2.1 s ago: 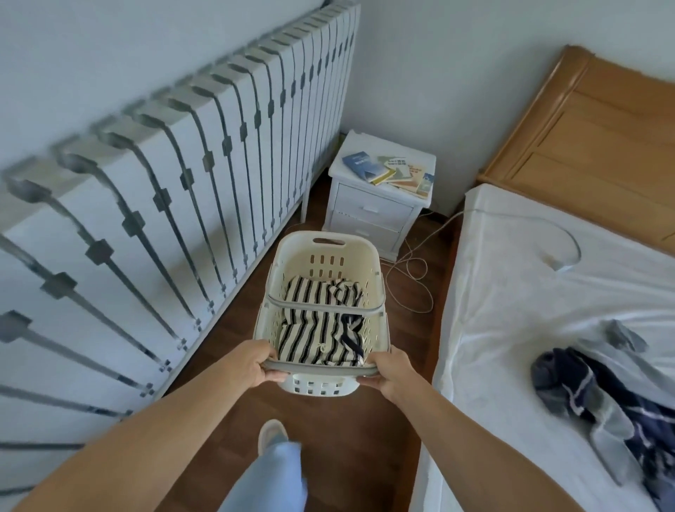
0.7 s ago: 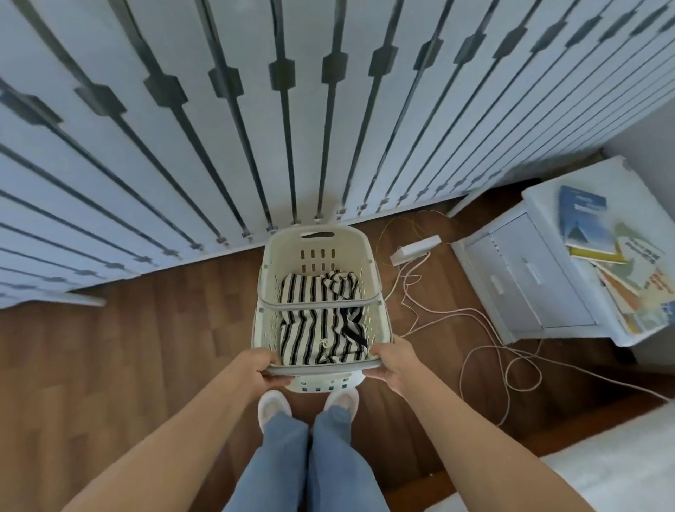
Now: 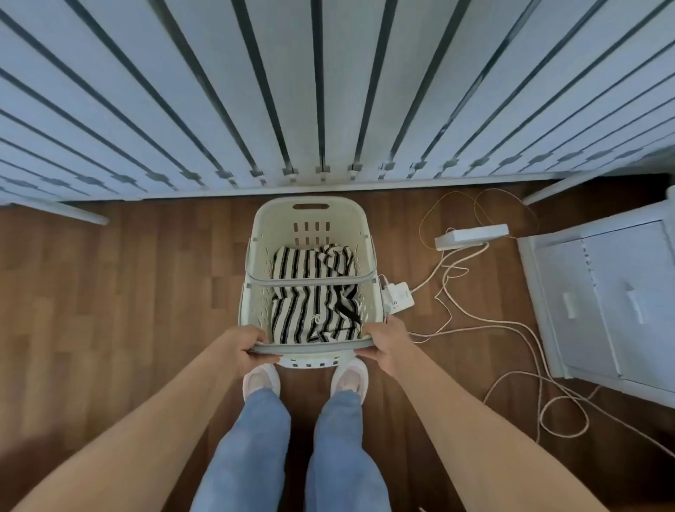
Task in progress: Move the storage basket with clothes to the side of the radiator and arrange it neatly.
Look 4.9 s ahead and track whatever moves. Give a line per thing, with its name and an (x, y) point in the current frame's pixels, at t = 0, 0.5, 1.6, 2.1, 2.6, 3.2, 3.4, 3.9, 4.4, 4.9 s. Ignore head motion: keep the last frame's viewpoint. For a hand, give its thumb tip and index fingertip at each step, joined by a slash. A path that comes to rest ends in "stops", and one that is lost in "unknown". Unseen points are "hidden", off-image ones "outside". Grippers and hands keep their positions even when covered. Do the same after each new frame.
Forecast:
cream basket with striped garment: (312, 283) (312, 267) (351, 240) (351, 239) (350, 247) (350, 247) (350, 247) (350, 247) (350, 247) hidden
left hand: (264, 346)/(264, 342) (281, 315)/(282, 310) (328, 284)/(324, 279) (324, 277)/(310, 272) (311, 241)/(304, 240) (215, 87)/(240, 102) outside/(169, 23) unknown
right hand: (364, 335)/(365, 321) (350, 305)/(356, 295) (383, 285)/(383, 273) (386, 280)/(396, 272) (411, 246)/(420, 241) (434, 68)/(415, 102) outside/(449, 18) unknown

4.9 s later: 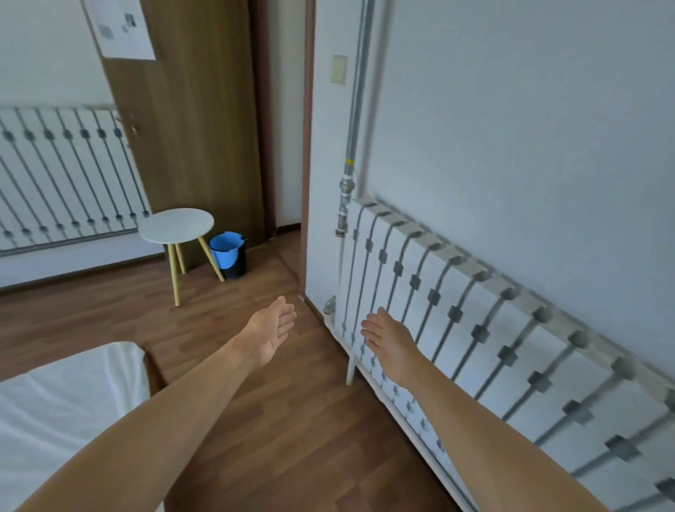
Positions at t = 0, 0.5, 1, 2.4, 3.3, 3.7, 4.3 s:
left hand: (284, 300)/(293, 307) (196, 253)/(209, 263) (162, 243)/(173, 253) (87, 185)/(97, 196) outside outside outside
right hand: (377, 309)/(367, 320) (277, 246)/(273, 259) (230, 228)/(226, 241) (139, 165)/(137, 180) (16, 155)/(15, 171) outside outside

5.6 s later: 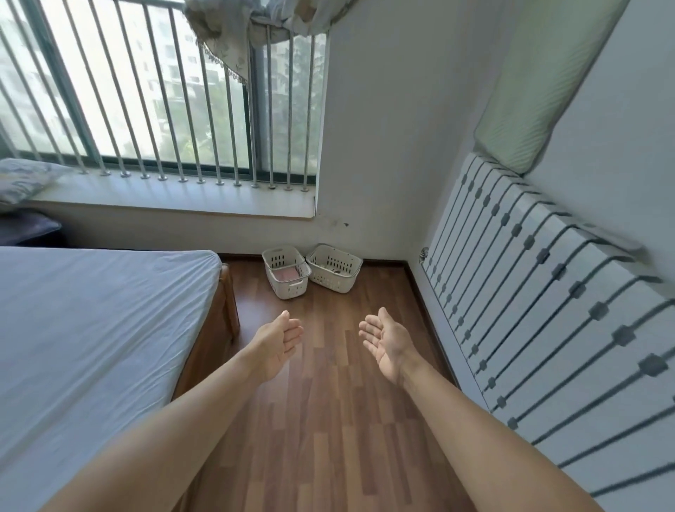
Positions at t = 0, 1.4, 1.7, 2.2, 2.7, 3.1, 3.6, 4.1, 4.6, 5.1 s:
cream basket with pink garment: (286, 272) (286, 272) (286, 272) (286, 272) (286, 272) (286, 272) (286, 272) (284, 271) (280, 265) (263, 227)
left hand: (288, 314)/(300, 324) (286, 193)/(293, 203) (298, 183)/(304, 193) (295, 188)/(301, 196) (274, 197)/(279, 206) (273, 226)/(277, 234) (276, 264)/(279, 263) (279, 280)/(277, 281) (276, 274)/(272, 272) (262, 231)/(257, 230)
right hand: (379, 309)/(365, 319) (332, 188)/(325, 199) (341, 174)/(334, 185) (334, 180)/(329, 191) (313, 192)/(310, 202) (310, 221)/(310, 228) (311, 260)/(313, 265) (307, 274)/(305, 273) (304, 266)/(301, 260) (291, 223)/(288, 220)

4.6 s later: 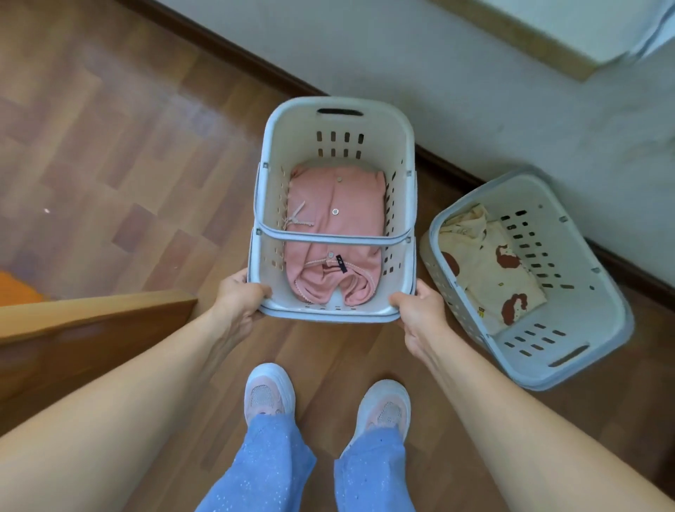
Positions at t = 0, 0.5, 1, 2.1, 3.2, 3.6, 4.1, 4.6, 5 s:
cream basket with pink garment: (334, 213) (210, 84) hidden hidden hidden hidden hidden hidden hidden
left hand: (270, 296)/(273, 267) (14, 271)/(18, 212) unknown
right hand: (389, 303)/(389, 279) (364, 258)/(348, 200) unknown

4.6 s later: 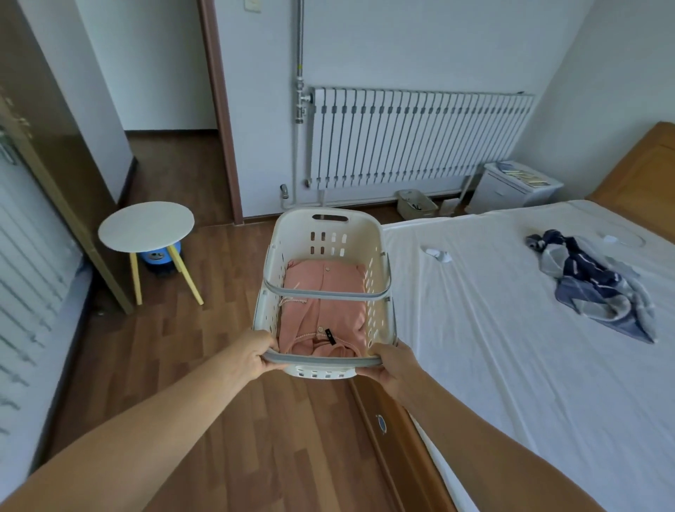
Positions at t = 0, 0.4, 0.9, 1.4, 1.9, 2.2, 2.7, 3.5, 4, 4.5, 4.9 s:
cream basket with pink garment: (326, 292) (291, 260) (249, 202) (252, 183) (268, 154) (271, 149) (277, 129) (319, 123) (344, 130) (368, 123) (389, 134)
left hand: (275, 357)/(275, 338) (249, 312)/(250, 299) (209, 242)/(212, 233) (220, 212)/(222, 205) (242, 179)/(243, 174) (246, 169)/(249, 164) (248, 142)/(252, 142) (294, 132)/(296, 134) (319, 136)/(322, 139) (344, 130)/(348, 131) (365, 140)/(369, 144)
right hand: (365, 353)/(367, 340) (327, 306)/(329, 294) (273, 239)/(279, 234) (276, 213)/(281, 210) (287, 177)/(293, 176) (289, 172)/(293, 170) (284, 150)/(288, 148) (324, 141)/(327, 138) (344, 144)/(348, 143) (363, 134)/(368, 133) (382, 139)/(388, 142)

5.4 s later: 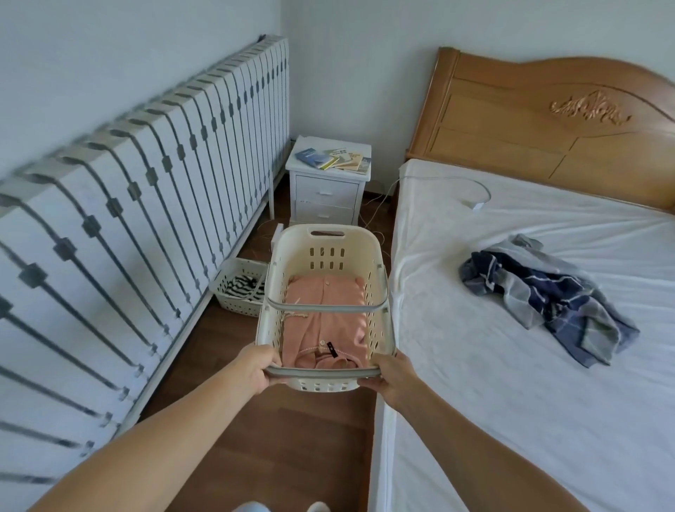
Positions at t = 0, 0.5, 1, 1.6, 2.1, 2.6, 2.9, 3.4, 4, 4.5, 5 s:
cream basket with pink garment: (326, 306) (329, 253) (294, 189) (250, 201) (253, 224) (246, 269) (243, 293) (242, 307) (233, 305) (231, 308) (232, 299)
left hand: (275, 375)/(276, 357) (289, 311)/(288, 303) (271, 249)/(268, 243) (249, 263)/(244, 260) (276, 281)/(271, 275) (271, 320)/(265, 317) (267, 339)/(261, 340) (265, 351)/(259, 357) (250, 348)/(243, 348) (249, 351)/(241, 352) (239, 344)/(237, 355)
right hand: (362, 358)/(369, 349) (357, 300)/(362, 295) (328, 234)/(330, 227) (291, 234)/(291, 231) (295, 250)/(288, 250) (282, 287)/(280, 288) (275, 305)/(275, 305) (276, 316)/(270, 311) (268, 316)/(262, 313) (269, 317)/(264, 316) (270, 305)/(272, 304)

